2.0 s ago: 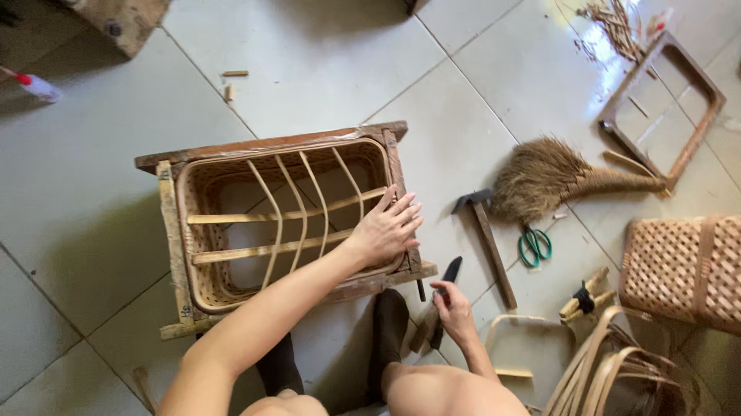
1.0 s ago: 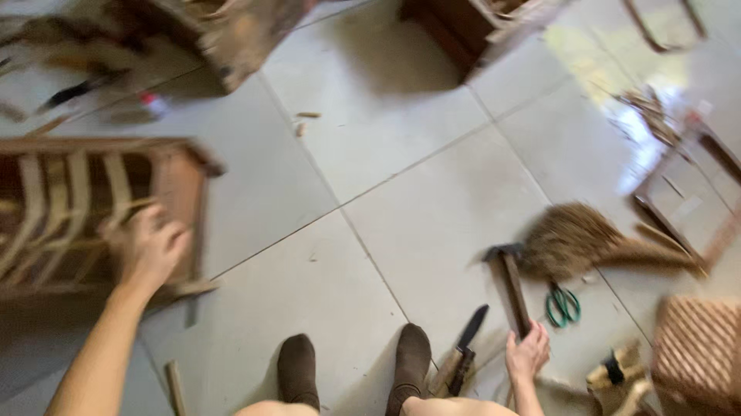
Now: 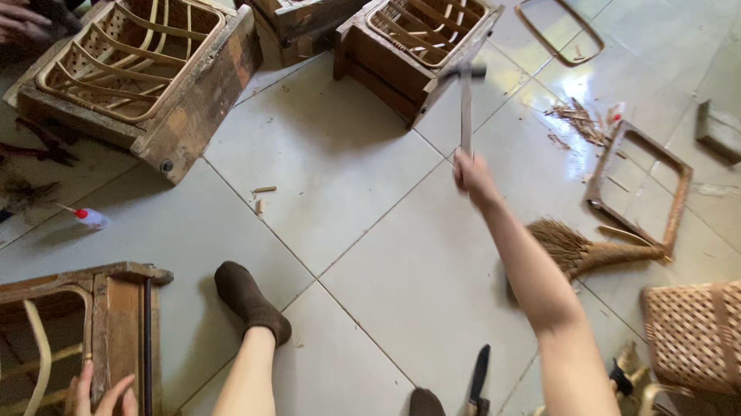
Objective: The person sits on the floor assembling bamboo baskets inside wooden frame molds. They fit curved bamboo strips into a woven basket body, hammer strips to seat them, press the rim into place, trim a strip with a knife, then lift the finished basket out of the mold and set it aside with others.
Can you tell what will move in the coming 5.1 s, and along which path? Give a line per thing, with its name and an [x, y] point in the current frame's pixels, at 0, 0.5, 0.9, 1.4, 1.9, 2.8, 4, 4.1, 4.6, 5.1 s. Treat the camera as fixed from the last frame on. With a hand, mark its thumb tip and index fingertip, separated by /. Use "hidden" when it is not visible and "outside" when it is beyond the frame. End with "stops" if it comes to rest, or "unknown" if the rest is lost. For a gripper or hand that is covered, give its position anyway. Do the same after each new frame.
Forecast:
wooden mold with woven basket: [419, 46] [419, 51] [425, 98] [426, 146] [428, 143] [393, 203] [379, 269] [382, 285] [381, 342] [382, 359]
wooden-handled hammer: [465, 113] [445, 100] [443, 186] [475, 211] [530, 143] [520, 342] [520, 286] stops
bundle of bent bamboo strips: [426, 23] [425, 30] [434, 83] [442, 137] [439, 141] [396, 200] [374, 269] [377, 288] [375, 346] [378, 343]
left hand: [132, 387]/[131, 375] [127, 394]/[126, 386] [129, 385]/[128, 373] [316, 285]/[336, 266] [409, 244]/[427, 221] [417, 284]/[408, 255] [394, 343]/[393, 324] [397, 367]/[395, 343] outside [331, 387]/[285, 350]
right hand: [456, 151]/[459, 171] [431, 133]/[432, 142] [428, 238]/[428, 248] [461, 256]/[462, 263] [525, 175]/[534, 179] [505, 387]/[517, 383] outside outside [319, 414]/[341, 401] [318, 369]/[337, 353]

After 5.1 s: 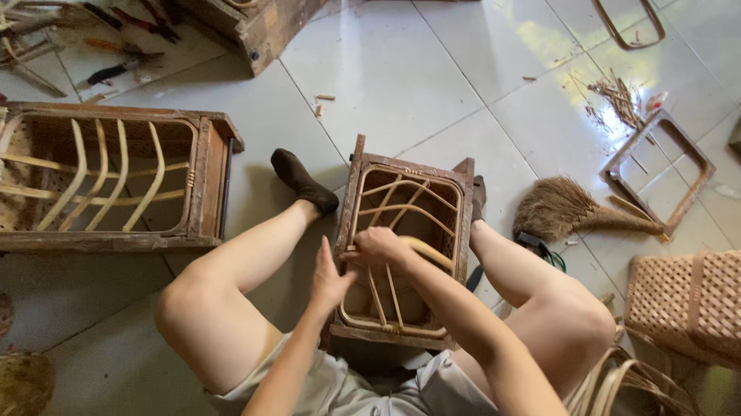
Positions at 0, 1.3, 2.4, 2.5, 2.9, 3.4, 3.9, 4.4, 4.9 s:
bundle of bent bamboo strips: [403, 237] [411, 215] [418, 242] [421, 245] [414, 250] [406, 247] [417, 224] [385, 266] [326, 231]
left hand: [353, 273]/[323, 234] [354, 240]/[337, 220] [359, 233]/[336, 222] [359, 233]/[336, 223] [359, 232]/[337, 222] [357, 225]/[337, 217] [368, 224]/[351, 207] [392, 248]/[402, 245] [317, 205]/[318, 198]
right hand: [346, 257]/[362, 251] [371, 235]/[373, 230] [420, 189]/[415, 197] [421, 189]/[417, 196] [418, 193]/[416, 200] [392, 181]/[392, 183] [390, 176]/[386, 175] [348, 211]/[357, 163] [354, 244]/[338, 206]

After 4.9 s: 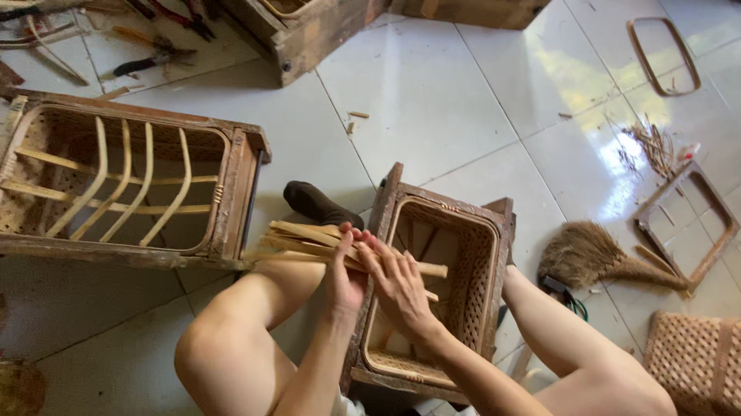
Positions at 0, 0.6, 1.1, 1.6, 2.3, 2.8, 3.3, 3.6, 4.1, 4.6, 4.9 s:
bundle of bent bamboo strips: [342, 252] [214, 69] [155, 85] stops
pair of long bamboo strips: hidden hidden [416, 299] [412, 278] [403, 281] [555, 201] [585, 329] stops
bunch of short bamboo strips: hidden hidden hidden hidden hidden [405, 315] [403, 296] [399, 308] [403, 311] [410, 294] [402, 291]
left hand: [349, 239]/[349, 229] [397, 272]/[370, 241] [384, 268]/[368, 245] [379, 272]/[363, 247] [372, 268]/[357, 243] [372, 268]/[357, 244] [373, 269]/[359, 246] [372, 271]/[359, 247] [371, 273]/[356, 248] stops
right hand: [382, 283]/[371, 242] [273, 109]/[274, 61] [429, 254]/[432, 251] [416, 271]/[412, 271] [399, 266]/[398, 264] [552, 248]/[555, 243] [380, 319]/[379, 315] [386, 331]/[380, 324] [385, 309]/[378, 294] [389, 300]/[390, 291] [387, 297]/[380, 287]

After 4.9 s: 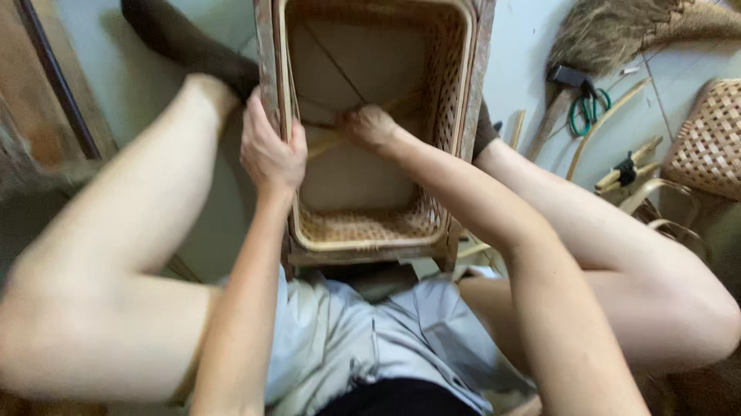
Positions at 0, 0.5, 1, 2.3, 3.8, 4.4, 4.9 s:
bunch of short bamboo strips: [359, 121] [358, 107] [342, 171] [566, 123] stops
thin bamboo rim hoop: hidden hidden hidden [356, 125] [357, 126] [355, 130] outside
left hand: [292, 120]/[259, 86] [289, 123]/[255, 91] [289, 125]/[251, 93] [446, 239]/[402, 220] [444, 86]/[435, 90] [446, 87]/[433, 99] [436, 205]/[436, 162]
right hand: [343, 133]/[332, 122] [329, 115]/[328, 101] [347, 163]/[346, 156] [401, 151]/[396, 124] [453, 1]/[457, 2] [425, 31]/[439, 7] outside

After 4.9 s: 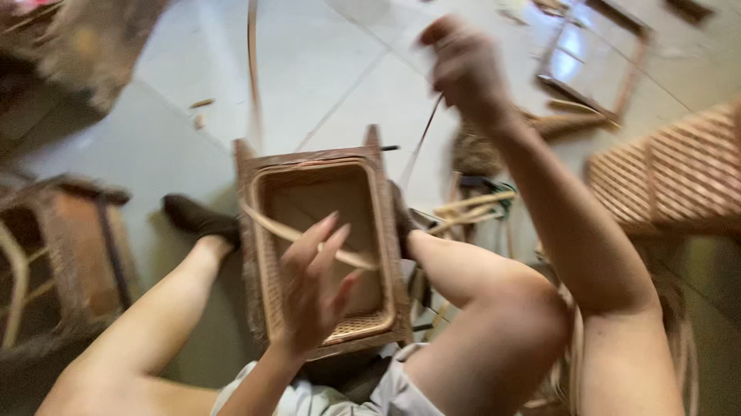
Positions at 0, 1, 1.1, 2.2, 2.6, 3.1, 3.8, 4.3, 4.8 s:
thin bamboo rim hoop: [342, 127] [481, 167] stops
small dark metal wrench: hidden [413, 285] [400, 289] [377, 174] [378, 178] [373, 178] [383, 173] [399, 166] [402, 165]
left hand: [354, 276]/[339, 246] [275, 325]/[288, 280] [276, 321]/[286, 273] [311, 257]/[314, 251] [357, 289]/[354, 290] [375, 194]/[373, 172] [242, 187]/[243, 199] [259, 173]/[252, 180] [262, 163]/[257, 169]
right hand: [438, 62]/[430, 65] [409, 291]/[414, 272] [404, 294]/[406, 277] [373, 180]/[375, 173] [373, 171]/[376, 173] [371, 191]/[376, 191] [372, 180]/[375, 174] [372, 173]/[374, 166] [384, 170]/[387, 152]

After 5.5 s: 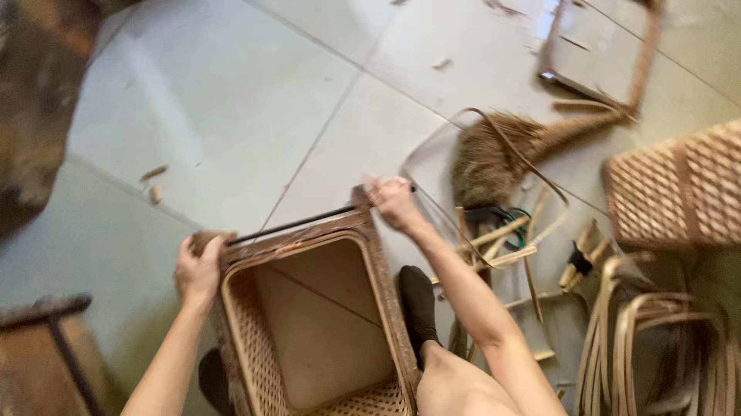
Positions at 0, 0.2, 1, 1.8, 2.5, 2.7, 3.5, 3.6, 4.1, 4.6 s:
wooden mold with woven basket: [315, 329] [306, 332] [295, 336] [290, 334] [307, 330] [310, 340] [295, 285] [275, 240] [258, 209] [234, 216]
small dark metal wrench: hidden hidden hidden hidden hidden hidden [373, 236] [369, 184] [414, 278] [381, 298]
left hand: [220, 238]/[194, 238] [212, 246]/[184, 245] [203, 248]/[181, 248] [201, 248]/[179, 246] [206, 246]/[195, 236] [199, 241]/[185, 239] [237, 319]/[218, 294] [221, 279]/[200, 256] [250, 364]/[243, 355] [228, 378]/[226, 367]
right hand: [372, 190]/[369, 188] [371, 189]/[365, 182] [369, 193]/[364, 188] [364, 193]/[360, 186] [313, 218]/[282, 208] [309, 215]/[283, 204] [364, 255]/[365, 204] [360, 198]/[361, 163] [419, 288]/[411, 277] [386, 301]/[385, 295]

